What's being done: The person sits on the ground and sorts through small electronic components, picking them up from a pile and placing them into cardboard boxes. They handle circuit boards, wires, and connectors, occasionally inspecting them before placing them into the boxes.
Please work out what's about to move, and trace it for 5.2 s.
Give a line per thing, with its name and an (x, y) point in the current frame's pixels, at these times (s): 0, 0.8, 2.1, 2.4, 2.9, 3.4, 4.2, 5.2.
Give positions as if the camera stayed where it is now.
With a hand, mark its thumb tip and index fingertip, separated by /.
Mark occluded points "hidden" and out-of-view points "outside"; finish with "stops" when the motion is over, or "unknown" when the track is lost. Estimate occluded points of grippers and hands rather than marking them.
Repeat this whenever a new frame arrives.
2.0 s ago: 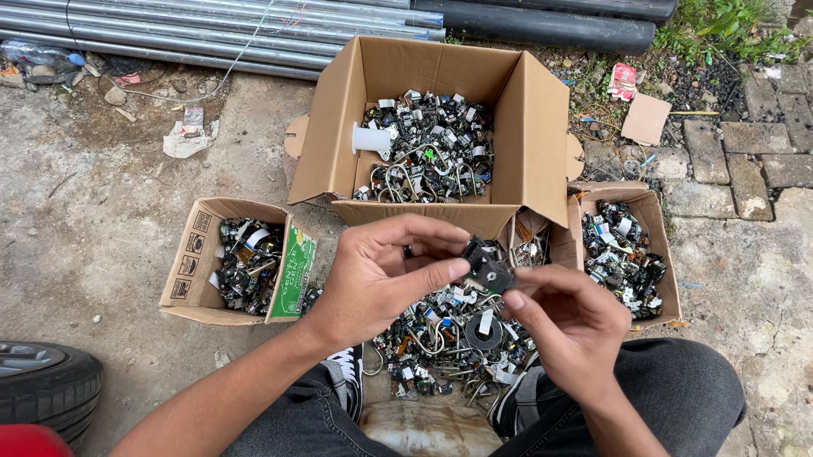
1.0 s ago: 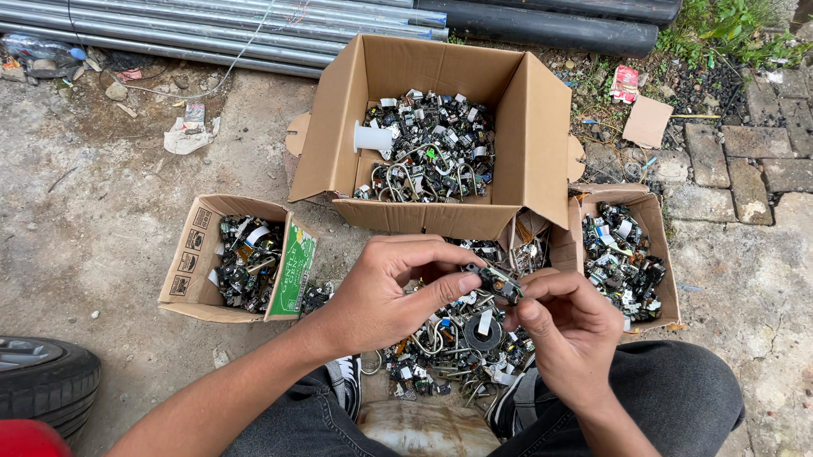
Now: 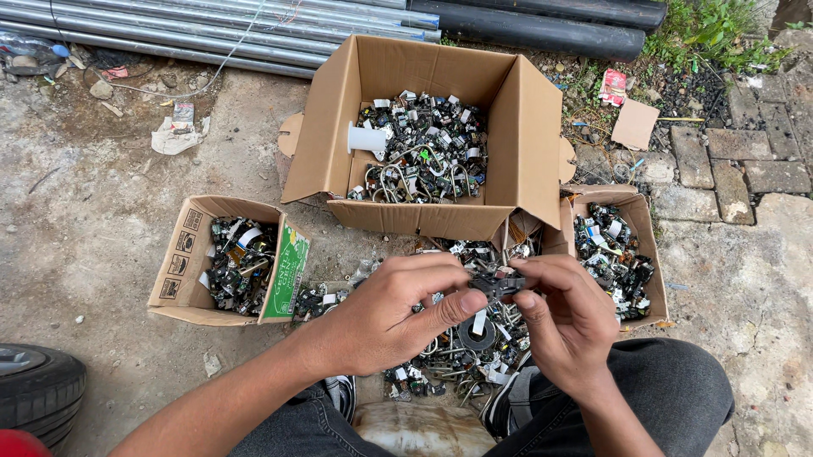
black optical pickup module with green circuit board: (498, 283) (488, 284) (489, 276) (481, 261) (476, 239) (438, 188) hidden hidden
left hand: (480, 301)/(448, 310) (469, 291)/(452, 294) (473, 293)/(454, 278) (473, 284)/(456, 258) (477, 253)/(480, 214) (426, 202)/(434, 175) (398, 201)/(404, 189) (333, 296)/(342, 288)
right hand: (522, 295)/(519, 265) (484, 311)/(478, 323) (499, 297)/(492, 287) (486, 289)/(501, 254) (476, 259)/(485, 234) (442, 209)/(446, 186) (411, 179)/(416, 164) (372, 315)/(364, 309)

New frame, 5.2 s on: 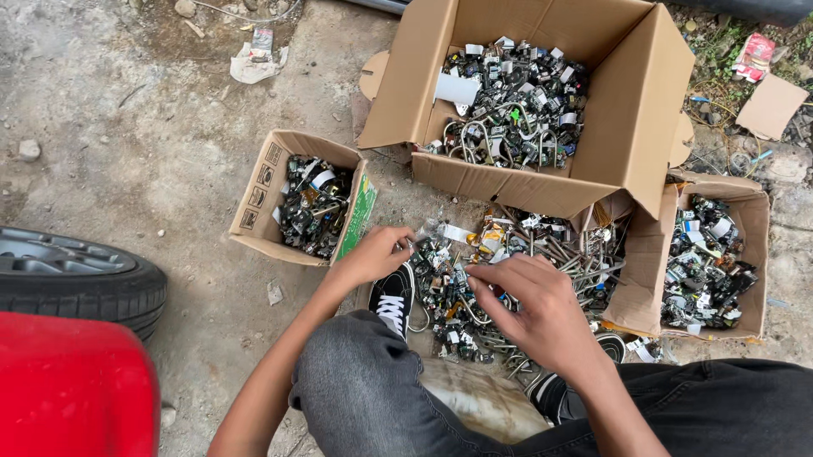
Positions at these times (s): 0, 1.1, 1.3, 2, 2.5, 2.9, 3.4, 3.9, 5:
gray metal optical pickup module with yellow label: hidden hidden hidden (675, 374) (658, 344) (635, 299) (620, 281) (617, 276) (656, 283)
left hand: (408, 254)/(418, 247) (412, 247)/(405, 241) (442, 232)/(436, 220) (723, 440)/(697, 371) (662, 373)/(683, 324) (636, 323)/(650, 274) (627, 300)/(635, 260) (622, 297)/(635, 265) (649, 268)/(615, 307)
right hand: (473, 287)/(465, 279) (377, 237)/(376, 228) (408, 236)/(405, 223) (704, 374)/(711, 335) (657, 382)/(674, 321) (631, 332)/(664, 281) (618, 313)/(638, 279) (621, 307)/(640, 265) (643, 302)/(688, 254)

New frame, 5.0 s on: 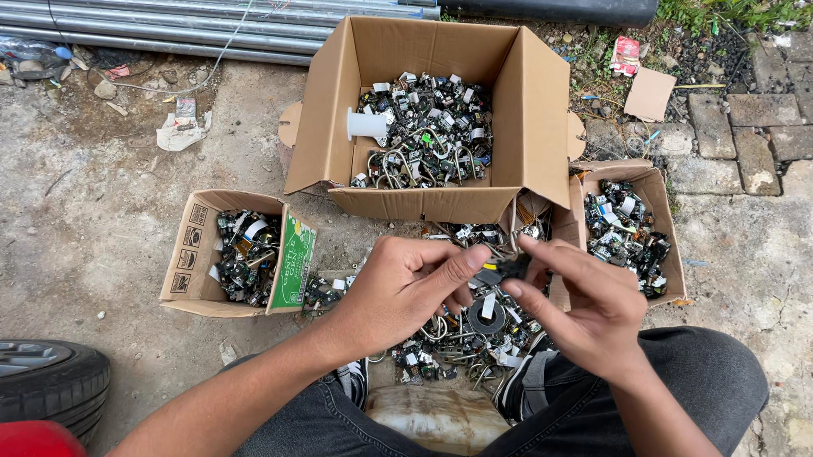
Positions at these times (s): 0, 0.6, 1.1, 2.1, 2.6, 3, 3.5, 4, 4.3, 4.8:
gray metal optical pickup module with yellow label: (503, 268) (498, 269) (509, 260) (503, 245) (494, 241) (502, 237) (518, 240) (509, 244) (506, 250) (485, 251)
left hand: (480, 256)/(477, 297) (499, 286)/(497, 246) (494, 267)/(498, 238) (492, 263)/(491, 224) (479, 254)/(498, 211) (495, 262)/(497, 212) (497, 272)/(504, 227) (482, 240)/(490, 241) (481, 234)/(497, 254) (479, 267)/(497, 290)
right hand: (505, 287)/(525, 237) (504, 294)/(522, 265) (516, 287)/(524, 253) (528, 276)/(525, 246) (500, 275)/(516, 238) (534, 262)/(535, 231) (539, 251)/(542, 228) (512, 274)/(533, 239) (507, 271)/(537, 221) (476, 265)/(485, 235)

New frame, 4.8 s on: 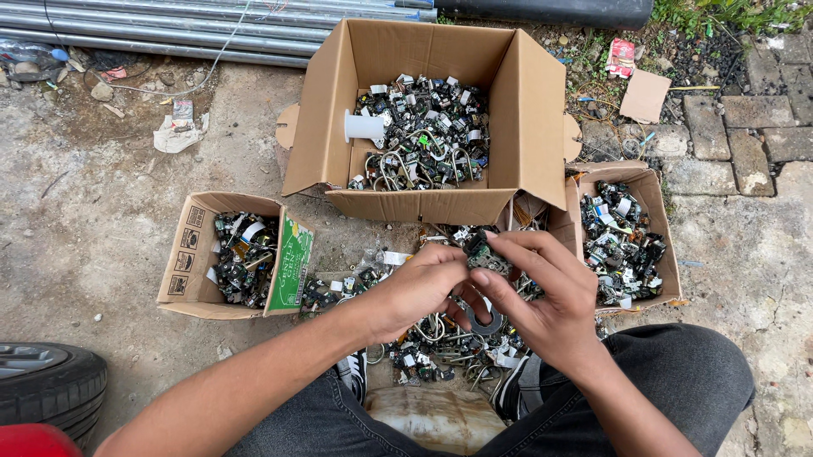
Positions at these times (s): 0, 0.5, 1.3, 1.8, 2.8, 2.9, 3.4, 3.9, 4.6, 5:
gray metal optical pickup module with yellow label: (484, 254) (503, 225) (644, 265) hidden hidden hidden hidden hidden hidden hidden
left hand: (478, 269)/(496, 292) (490, 230)/(509, 207) (599, 252)/(609, 255) (594, 259)/(603, 263) (444, 341)/(457, 345) (442, 341)/(453, 342) (499, 312)/(499, 325) (583, 303)/(582, 310) (599, 298)/(599, 298) (570, 311)/(568, 314)
right hand: (475, 268)/(485, 239) (508, 243)/(508, 211) (638, 273)/(645, 257) (598, 295)/(605, 282) (495, 311)/(483, 302) (490, 316)/(481, 307) (513, 308)/(509, 303) (602, 311)/(599, 309) (707, 292)/(694, 280) (633, 324)/(629, 322)

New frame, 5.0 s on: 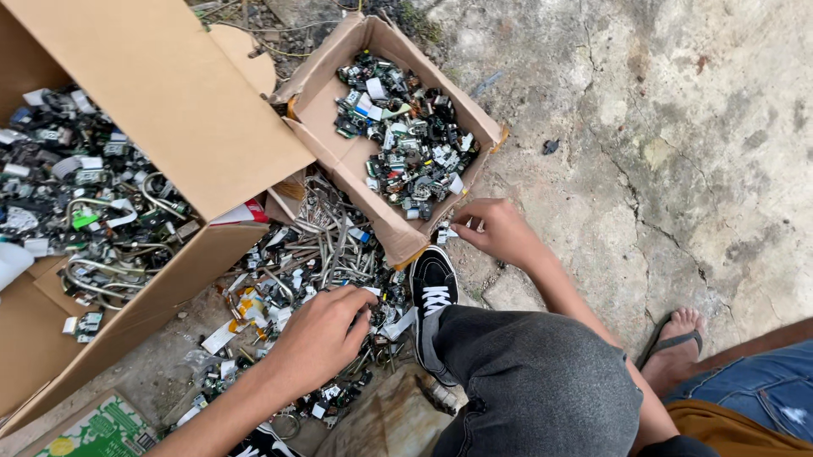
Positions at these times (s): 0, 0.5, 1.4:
left hand: (367, 313)/(374, 304) (350, 340)/(356, 330) (363, 341)/(367, 333)
right hand: (452, 228)/(450, 226) (455, 226)/(459, 209) (438, 236)/(449, 207)

